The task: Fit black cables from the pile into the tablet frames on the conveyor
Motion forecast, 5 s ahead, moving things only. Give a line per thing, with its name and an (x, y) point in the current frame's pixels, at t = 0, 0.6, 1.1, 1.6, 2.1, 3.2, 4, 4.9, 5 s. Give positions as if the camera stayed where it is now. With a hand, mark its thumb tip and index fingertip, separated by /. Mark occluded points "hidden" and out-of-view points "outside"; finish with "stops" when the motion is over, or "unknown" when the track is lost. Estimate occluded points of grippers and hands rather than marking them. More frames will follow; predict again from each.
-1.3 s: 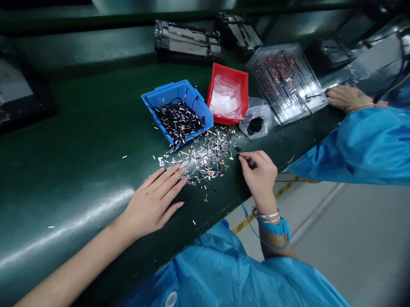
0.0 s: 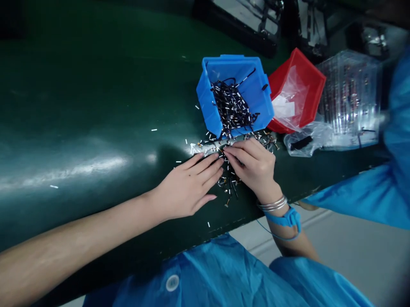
thin black cable: (223, 152) (222, 153) (220, 155) (228, 152) (227, 153) (223, 153) (223, 153) (237, 177) (234, 171)
left hand: (217, 197)/(223, 170) (216, 195)/(223, 170) (216, 196)/(223, 170) (217, 186)/(224, 170) (216, 191)/(226, 170) (216, 193)/(224, 169) (216, 192)/(225, 169) (222, 182)/(217, 198) (225, 182)/(227, 194)
right hand: (227, 152)/(221, 153) (226, 151)/(220, 153) (230, 158)/(218, 152) (234, 151)/(231, 155) (230, 151)/(228, 154) (235, 154)/(222, 152) (227, 152)/(226, 151) (250, 181)/(251, 182) (234, 187)/(225, 189)

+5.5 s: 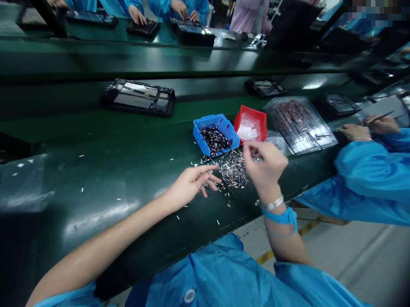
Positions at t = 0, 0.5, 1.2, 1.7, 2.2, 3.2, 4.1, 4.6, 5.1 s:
black tablet frame with silver panels: (139, 97) (139, 97) (139, 97) (139, 104) (139, 107) (159, 195) stops
thin black cable: (222, 174) (211, 172) (210, 148) (232, 131) (246, 138) (130, 203) (124, 205) stops
left hand: (210, 174)/(219, 167) (209, 176)/(217, 153) (186, 140)/(187, 125) unknown
right hand: (245, 146)/(239, 147) (211, 175)/(207, 179) (217, 155)/(210, 155) (237, 143)/(235, 136) (244, 142)/(243, 138) (139, 199)/(133, 191) (139, 196)/(129, 190) (141, 194)/(130, 188) (154, 201)/(143, 198)

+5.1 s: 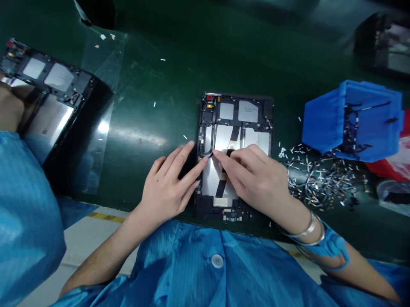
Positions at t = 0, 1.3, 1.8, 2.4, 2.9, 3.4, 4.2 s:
black tablet frame with silver panels: (234, 159) hidden (326, 4) hidden hidden hidden hidden
thin black cable: (211, 151) (333, 9) hidden hidden hidden hidden hidden
thin black cable: hidden hidden hidden hidden (335, 206) (335, 204) (329, 212)
right hand: (228, 164)/(216, 153) (369, 220)/(354, 210) (372, 215)/(365, 210) (366, 215)/(358, 215) (348, 210)/(342, 209) (349, 219)/(339, 206) (356, 228)/(349, 224)

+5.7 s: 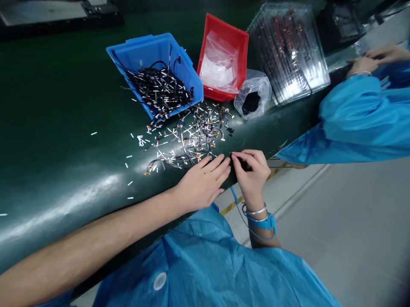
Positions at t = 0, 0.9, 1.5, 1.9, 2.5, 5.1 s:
thin black cable: (230, 156) (228, 157) (227, 158) (237, 155) (151, 130) (151, 104)
left hand: (225, 190)/(229, 168) (224, 190)/(229, 166) (224, 188)/(228, 169) (219, 158)/(226, 160) (160, 140)/(166, 152) unknown
right hand: (234, 155)/(231, 154) (233, 165)/(224, 154) (230, 158)/(228, 159) (251, 142)/(251, 143) (146, 118)/(148, 133) (160, 93)/(152, 92)

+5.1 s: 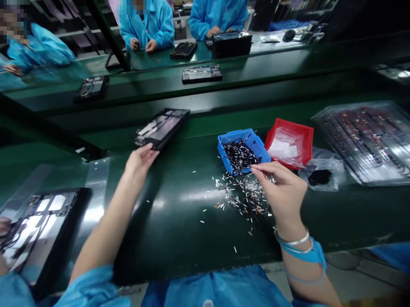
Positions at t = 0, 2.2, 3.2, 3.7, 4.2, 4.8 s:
thin black cable: (247, 172) (171, 202) (172, 200) stops

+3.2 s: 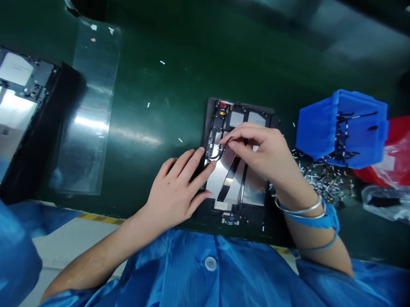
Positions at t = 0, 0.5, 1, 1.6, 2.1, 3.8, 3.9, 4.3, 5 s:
thin black cable: hidden hidden hidden hidden hidden (311, 214) (311, 214) (307, 211) (301, 208)
right hand: (230, 141)/(220, 145) (222, 150)/(221, 155) (239, 139)/(233, 146) (230, 167)/(217, 155) (264, 168)/(254, 147) (334, 226)/(329, 219) (333, 228)/(330, 222) (308, 231)/(295, 227) (362, 225)/(352, 221)

